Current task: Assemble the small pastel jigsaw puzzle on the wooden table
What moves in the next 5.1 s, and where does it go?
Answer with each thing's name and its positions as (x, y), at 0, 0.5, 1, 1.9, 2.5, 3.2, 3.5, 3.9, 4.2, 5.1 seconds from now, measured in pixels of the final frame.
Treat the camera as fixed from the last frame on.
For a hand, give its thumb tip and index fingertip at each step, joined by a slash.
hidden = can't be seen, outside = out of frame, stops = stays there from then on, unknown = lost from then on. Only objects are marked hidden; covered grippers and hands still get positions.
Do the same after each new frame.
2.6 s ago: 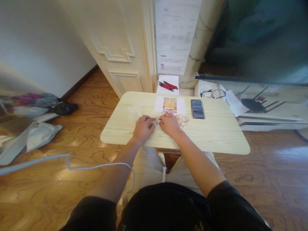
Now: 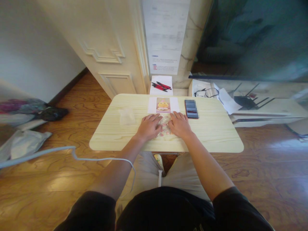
left hand: (161, 126)/(163, 118) (160, 120)/(160, 116) (158, 120)/(160, 118) (155, 120)/(155, 119) (154, 118)/(156, 118) (160, 123)/(165, 117) (161, 123)/(165, 118) (153, 118)/(157, 115) (149, 120)/(153, 115) (154, 124)/(159, 120)
right hand: (170, 121)/(170, 114) (172, 120)/(170, 117) (164, 118)/(162, 118) (166, 115)/(164, 115) (167, 114)/(164, 113) (171, 116)/(168, 115) (173, 118)/(168, 117) (168, 115)/(166, 114) (160, 116)/(160, 115) (162, 118)/(162, 117)

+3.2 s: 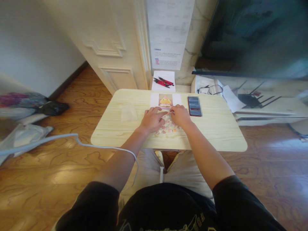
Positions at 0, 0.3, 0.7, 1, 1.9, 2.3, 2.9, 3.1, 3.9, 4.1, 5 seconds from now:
left hand: (162, 119)/(167, 114) (164, 120)/(167, 115) (155, 115)/(159, 112) (151, 117)/(155, 112) (157, 121)/(161, 117) (157, 121)/(160, 118) (158, 121)/(161, 117) (157, 122)/(160, 118) (156, 122)/(159, 117) (157, 122)/(159, 118) (154, 121)/(157, 118)
right hand: (173, 113)/(171, 111) (175, 115)/(170, 114) (171, 112)/(169, 111) (163, 112)/(162, 112) (164, 114)/(165, 113) (164, 117)/(164, 116) (163, 116)/(162, 117) (164, 118)/(163, 118) (166, 118)/(165, 118) (166, 120)/(165, 119) (161, 117)/(160, 117)

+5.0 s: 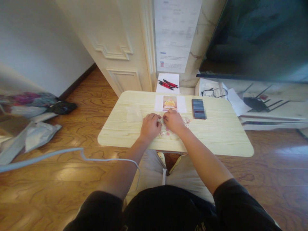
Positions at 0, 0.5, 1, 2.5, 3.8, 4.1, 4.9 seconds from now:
small pastel jigsaw puzzle pieces: (165, 128) (171, 126) (171, 126) (171, 126) (173, 125) (172, 126) (175, 126)
left hand: (158, 123)/(161, 119) (164, 126)/(168, 121) (166, 128)/(170, 125) (165, 127)/(169, 122) (167, 129)/(170, 120) (169, 129)/(171, 119) (174, 129)/(174, 117)
right hand: (165, 118)/(164, 119) (177, 118)/(175, 118) (176, 122)/(174, 121) (175, 119)/(173, 119) (181, 121)/(178, 117) (178, 125)/(178, 116) (180, 121)/(180, 119)

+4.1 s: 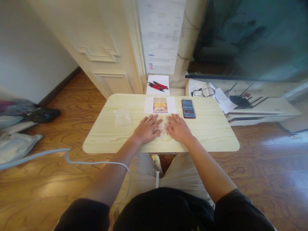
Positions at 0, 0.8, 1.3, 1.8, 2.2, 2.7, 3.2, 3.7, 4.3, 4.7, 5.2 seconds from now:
small pastel jigsaw puzzle pieces: (163, 127) (166, 127) (169, 126) (170, 125) (170, 125) (169, 126) stops
left hand: (160, 130)/(162, 120) (165, 130)/(165, 118) (168, 130)/(166, 118) (169, 132)/(168, 121) (167, 131)/(167, 122) (167, 131)/(167, 122) (167, 130)/(167, 121) (167, 130)/(166, 120) (165, 129)/(165, 121) stops
right hand: (168, 125)/(168, 117) (171, 121)/(170, 119) (173, 117)/(170, 117) (175, 117)/(173, 116) (175, 116)/(173, 115) (172, 119)/(169, 117) (175, 122)/(172, 121) (173, 119)/(173, 118) (171, 117)/(170, 116) stops

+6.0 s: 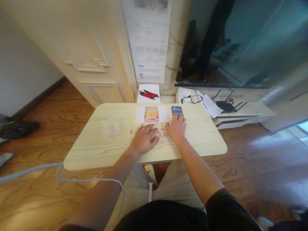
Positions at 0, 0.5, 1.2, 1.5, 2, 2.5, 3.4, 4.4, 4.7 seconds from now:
small pastel jigsaw puzzle pieces: (161, 135) (161, 135) (158, 135) (157, 135) (156, 136) stops
right hand: (169, 123)/(174, 114) (177, 122)/(184, 113) (162, 128)/(159, 127) (161, 132)/(158, 129) (162, 135)/(157, 131) (158, 139)/(155, 131) stops

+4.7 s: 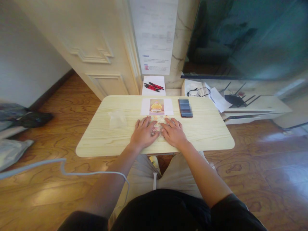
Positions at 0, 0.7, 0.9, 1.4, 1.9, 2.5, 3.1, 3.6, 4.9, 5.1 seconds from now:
small pastel jigsaw puzzle pieces: (159, 126) (162, 127) (163, 127) (164, 128) (166, 128) (167, 128) (168, 127) (167, 127) (165, 128) (166, 125)
left hand: (158, 132)/(157, 123) (160, 134)/(161, 123) (164, 136)/(164, 124) (165, 137)/(166, 125) (166, 137)/(167, 126) (168, 138)/(168, 127) (167, 138)/(168, 127) (165, 137)/(167, 128) (162, 136)/(164, 129) (163, 136)/(166, 125)
right hand: (163, 130)/(161, 125) (169, 133)/(166, 124) (169, 135)/(166, 126) (169, 137)/(168, 127) (172, 139)/(171, 129) (172, 137)/(172, 127) (179, 130)/(176, 126) (175, 132)/(171, 126) stops

